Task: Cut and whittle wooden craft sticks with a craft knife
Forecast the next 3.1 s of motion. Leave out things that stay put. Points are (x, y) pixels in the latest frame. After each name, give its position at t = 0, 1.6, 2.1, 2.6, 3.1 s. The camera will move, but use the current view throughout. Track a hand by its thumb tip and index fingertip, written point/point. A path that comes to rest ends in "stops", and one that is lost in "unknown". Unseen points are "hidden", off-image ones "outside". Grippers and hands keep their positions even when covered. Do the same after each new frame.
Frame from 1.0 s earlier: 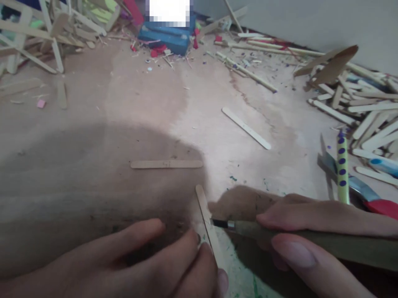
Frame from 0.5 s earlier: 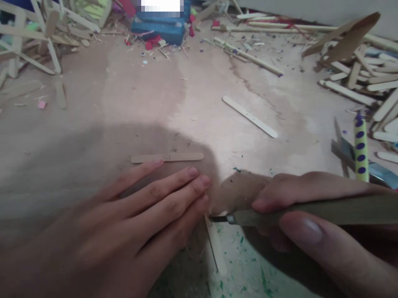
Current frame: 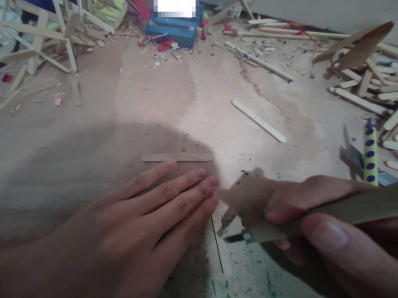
craft knife with wooden handle: (280, 230) (289, 229) (270, 230) (276, 226) (273, 228)
wooden craft stick: (218, 234) (219, 241) (220, 243) (226, 242) (229, 243)
left hand: (183, 233)/(217, 201) (180, 232)/(218, 209) (187, 230)/(219, 207) (187, 231)/(218, 207) (190, 235)/(219, 208)
right hand: (289, 234)/(278, 228) (320, 220)/(296, 225) unknown

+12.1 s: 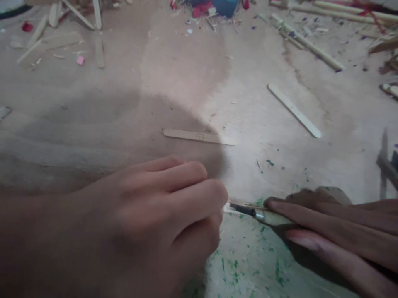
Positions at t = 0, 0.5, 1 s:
left hand: (210, 221)/(176, 251) (202, 219)/(178, 245) (219, 235)/(213, 238)

